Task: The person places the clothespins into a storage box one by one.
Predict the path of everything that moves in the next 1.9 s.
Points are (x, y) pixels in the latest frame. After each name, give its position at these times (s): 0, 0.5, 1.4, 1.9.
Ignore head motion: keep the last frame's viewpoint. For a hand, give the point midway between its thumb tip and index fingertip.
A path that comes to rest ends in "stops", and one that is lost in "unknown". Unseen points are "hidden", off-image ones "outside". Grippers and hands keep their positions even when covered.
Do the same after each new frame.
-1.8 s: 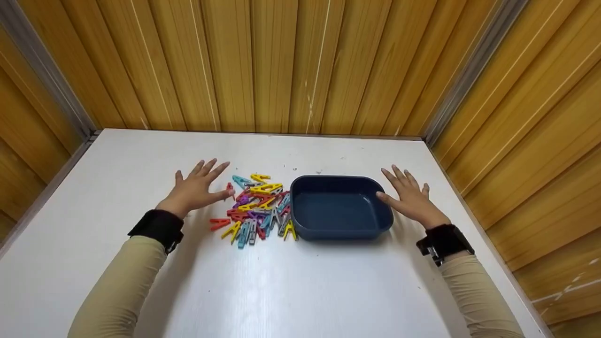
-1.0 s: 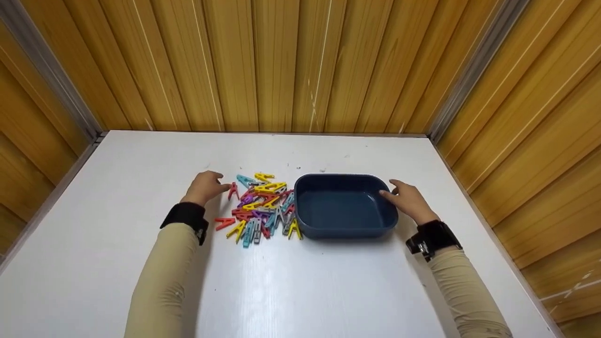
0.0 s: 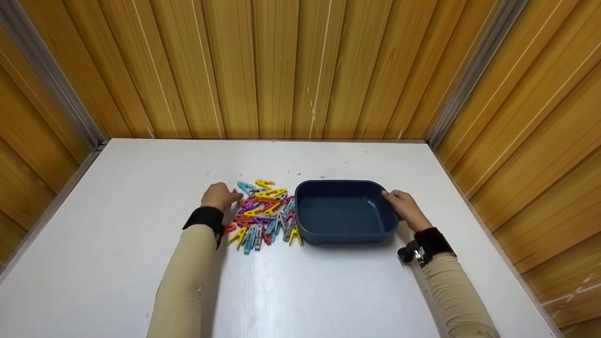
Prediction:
red clothespin: (236, 195) (236, 194) (232, 192) (241, 180)
left hand: (241, 202) (241, 203) (237, 200) (245, 189)

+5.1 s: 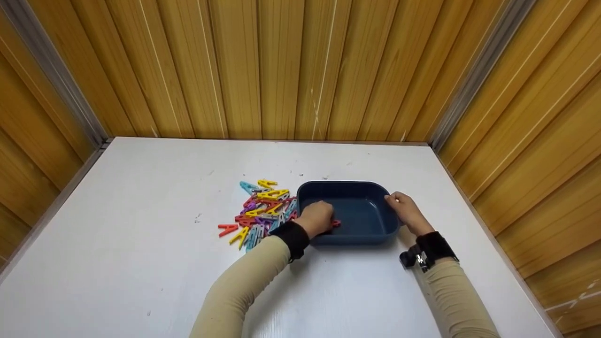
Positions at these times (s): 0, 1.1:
left hand: (334, 226) (331, 203)

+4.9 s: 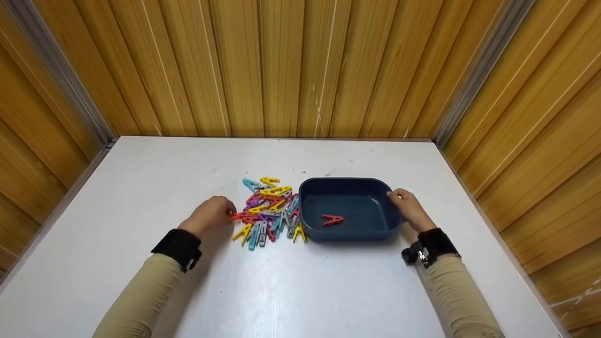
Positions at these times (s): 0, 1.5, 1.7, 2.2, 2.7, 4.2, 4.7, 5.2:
red clothespin: (237, 216) (297, 192) (308, 193) (330, 207) (339, 222) stops
left hand: (238, 221) (304, 196) (316, 199) (336, 211) (344, 225) (348, 225) (342, 211) (323, 198)

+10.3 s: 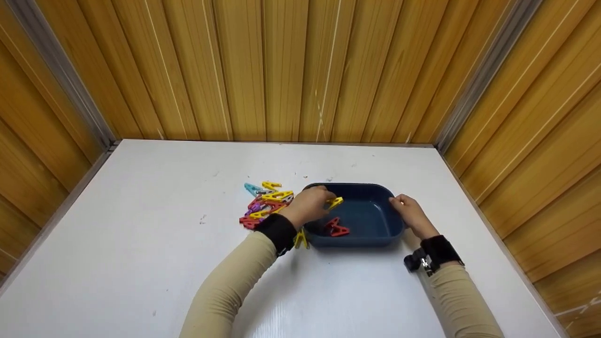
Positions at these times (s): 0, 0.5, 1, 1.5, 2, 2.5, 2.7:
yellow clothespin: (335, 203) (331, 210) (331, 213) stops
left hand: (337, 209) (332, 215) (329, 218) (330, 220) (337, 213) (325, 199) unknown

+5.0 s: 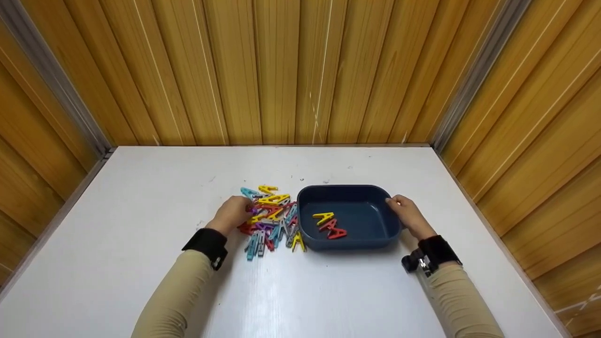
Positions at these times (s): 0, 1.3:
purple clothespin: (253, 207) (266, 185)
left hand: (258, 214) (274, 189)

